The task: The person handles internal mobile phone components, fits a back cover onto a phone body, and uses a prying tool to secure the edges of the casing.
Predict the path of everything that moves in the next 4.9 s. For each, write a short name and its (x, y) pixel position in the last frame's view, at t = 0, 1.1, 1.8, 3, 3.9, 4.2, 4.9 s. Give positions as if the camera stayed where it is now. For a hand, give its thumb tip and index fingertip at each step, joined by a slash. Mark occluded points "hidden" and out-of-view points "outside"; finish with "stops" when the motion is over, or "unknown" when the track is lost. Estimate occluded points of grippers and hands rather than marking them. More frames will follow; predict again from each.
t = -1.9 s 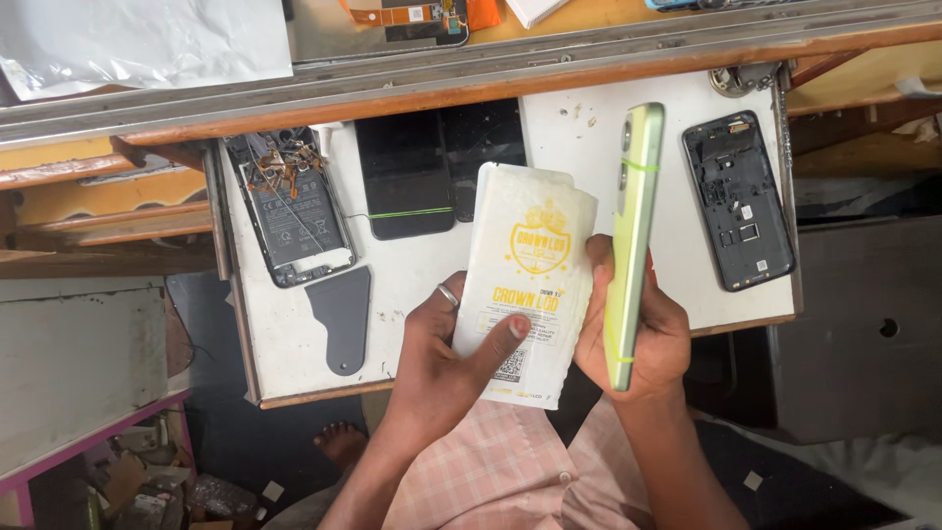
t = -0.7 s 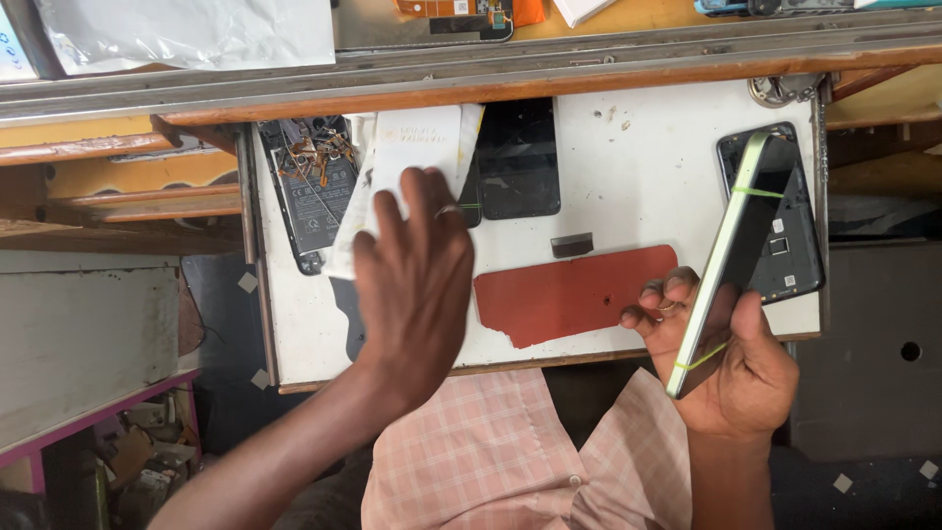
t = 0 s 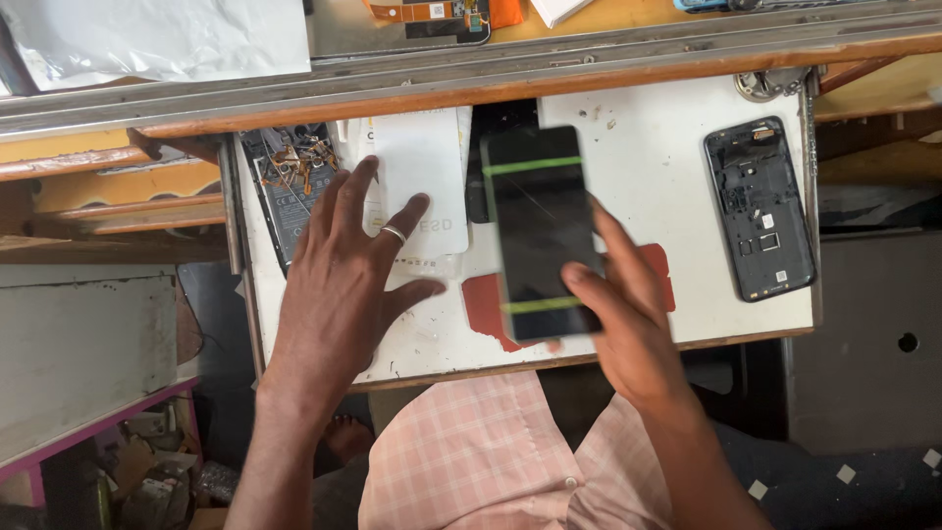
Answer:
light green phone with rubber bands: (542, 234) (463, 172) hidden hidden hidden hidden hidden
HF888 glue tube: hidden hidden hidden (309, 193) (328, 186) stops
left hand: (440, 296)/(419, 205) (438, 258)/(405, 208) (429, 282)/(371, 198) (321, 276)/(307, 272) (281, 257)/(220, 244) (268, 255)/(224, 255) (265, 260)/(220, 260)
right hand: (583, 263)/(592, 200) (447, 224)/(458, 128) (480, 248)/(476, 156) (500, 259)/(498, 228) (533, 357)/(536, 353) (354, 432)/(333, 381) (380, 370)/(343, 344)

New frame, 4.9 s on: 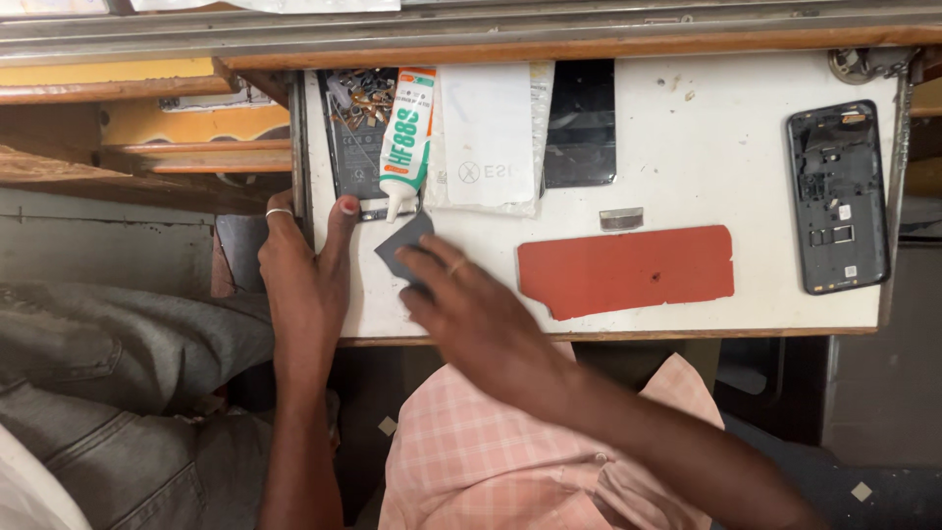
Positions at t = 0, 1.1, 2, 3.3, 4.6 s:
gray flat pry tool: (408, 253) (431, 273) (443, 271) stops
left hand: (351, 196)/(308, 194) (350, 193)/(292, 161) (349, 192)/(296, 155) (582, 282)/(566, 260) (593, 280)/(587, 263)
right hand: (440, 318)/(409, 287) (474, 332)/(476, 331) (564, 320)/(577, 313) (868, 199)/(887, 195) (853, 233)/outside

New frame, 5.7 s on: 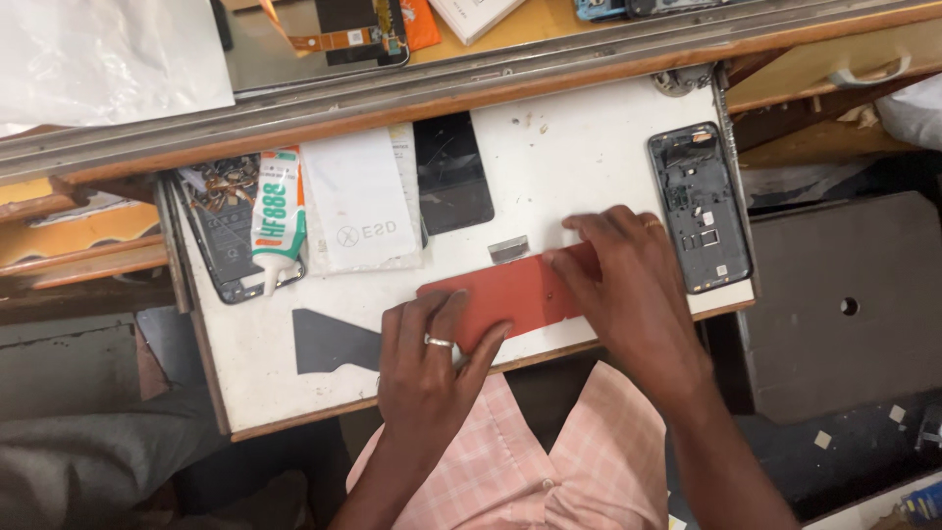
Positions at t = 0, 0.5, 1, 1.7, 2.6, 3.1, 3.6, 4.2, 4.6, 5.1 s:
red rubber mat: (515, 297) (515, 297) (515, 297) (515, 297) (519, 295) (518, 300) (532, 296) (537, 299) stops
small metal razor blade: (509, 249) (509, 249) (508, 245) (507, 241) (518, 235) (524, 243) (622, 250) (609, 257) (603, 258) (601, 260)
left hand: (506, 326)/(460, 293) (503, 322)/(460, 291) (501, 321)/(458, 290) (498, 315)/(457, 286) (493, 294)/(463, 276) (493, 296)/(465, 279) (528, 331)/(468, 280) (539, 345)/(485, 278) (548, 340)/(520, 261) (540, 333)/(531, 259)
right hand: (556, 256)/(569, 224) (486, 255)/(529, 242) (488, 255)/(526, 251) (482, 248)/(515, 231) (524, 244)/(522, 215) (520, 246)/(532, 222) (623, 252)/(625, 234) (615, 257)/(616, 241) (610, 262)/(606, 241) (608, 263)/(601, 243)

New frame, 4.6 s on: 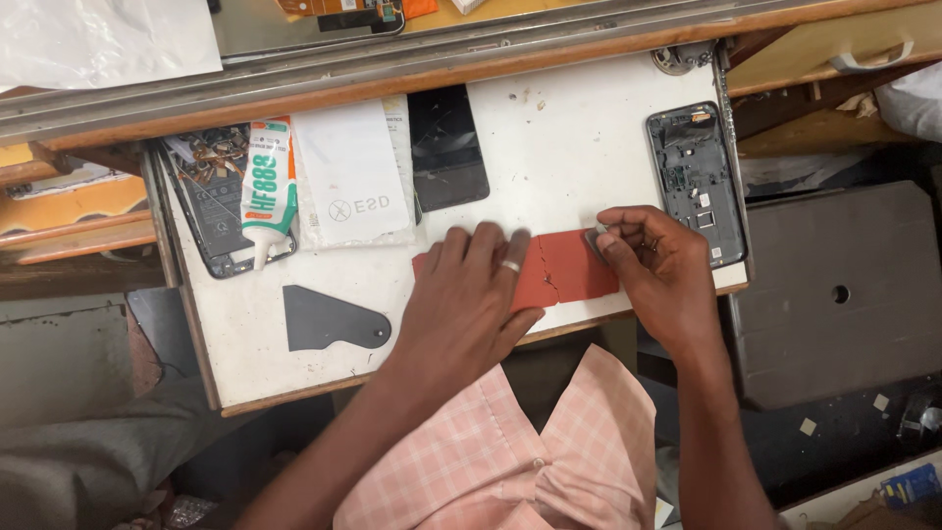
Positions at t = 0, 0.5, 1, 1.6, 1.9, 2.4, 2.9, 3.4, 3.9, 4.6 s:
small metal razor blade: (596, 237) (594, 240) (580, 212) (482, 221) hidden hidden hidden hidden hidden hidden
dark blue Vivo phone: hidden hidden (544, 203) (544, 203) (544, 203) (544, 203) (544, 203) (544, 203) (579, 195) (618, 195)
left hand: (539, 317)/(512, 236) (531, 310)/(523, 235) (559, 312)/(532, 247) (560, 316)/(528, 253) (518, 287)/(493, 295) (472, 290)/(448, 296) (471, 300)/(458, 301) (470, 327)/(474, 302) (518, 342)/(503, 342) (633, 202)/(572, 134)
right hand: (603, 240)/(599, 219) (601, 241)/(594, 221) (576, 213)/(578, 196) (623, 178)/(607, 169) (551, 196)/(539, 188) (556, 341)/(558, 324) (539, 359)/(546, 344) (634, 298)/(639, 293) (553, 250)/(636, 171) (692, 278)/(652, 211)

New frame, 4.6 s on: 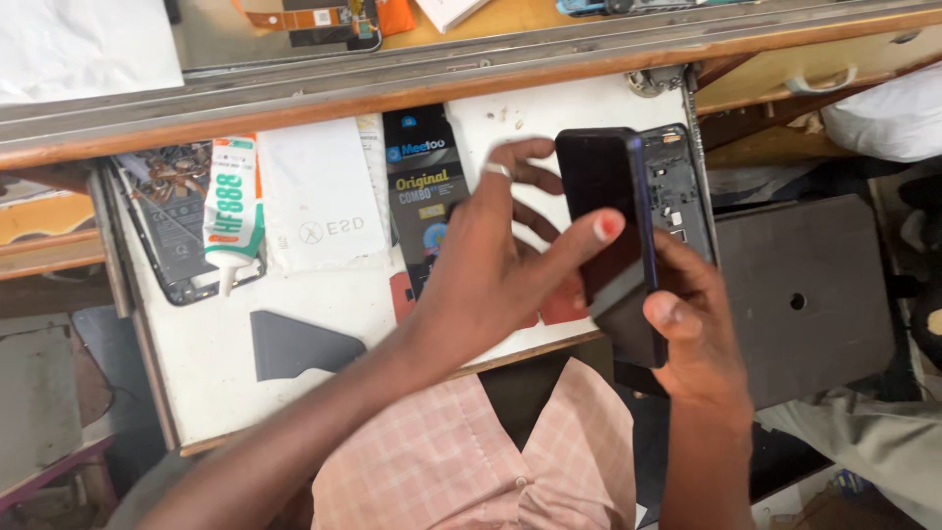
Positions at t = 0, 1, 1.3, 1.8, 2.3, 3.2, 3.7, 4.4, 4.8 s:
dark blue Vivo phone: (611, 244) hidden hidden (468, 242) (407, 256) (446, 281) (429, 282) stops
left hand: (605, 229)/(543, 157) (562, 286)/(614, 165) (549, 276)/(622, 181) (529, 218)/(599, 241) (525, 211)/(609, 183) (502, 149)/(601, 204) (496, 168)/(613, 209) (507, 178)/(620, 218) (506, 179)/(617, 223)
right hand: (658, 302)/(616, 232) (550, 385)/(610, 280) (537, 381)/(614, 287) (528, 354)/(629, 263) (529, 359)/(612, 258) (665, 319)/(565, 287) (656, 327)/(558, 289) (657, 328)/(551, 291) (657, 329)/(550, 292)

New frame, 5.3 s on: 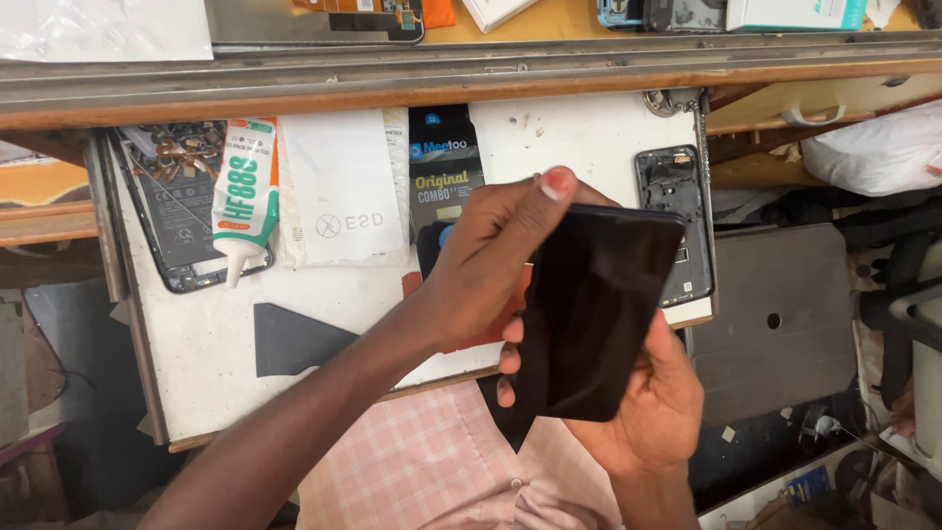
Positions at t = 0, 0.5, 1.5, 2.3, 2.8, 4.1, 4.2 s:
dark blue Vivo phone: (598, 312) (556, 288) (535, 286) (531, 304) (532, 304) (516, 293) (516, 289)
left hand: (546, 183)/(609, 243) (553, 179)/(579, 207) (548, 165)/(600, 181) (547, 170)/(598, 225) (523, 154)/(606, 211) (490, 134)/(588, 199) (486, 118)/(585, 192)
right hand: (659, 304)/(548, 286) (615, 300)/(537, 273) (599, 273)/(508, 264) (586, 294)/(529, 278) (597, 283)/(497, 275) (517, 374)/(501, 286) (520, 377)/(502, 285)

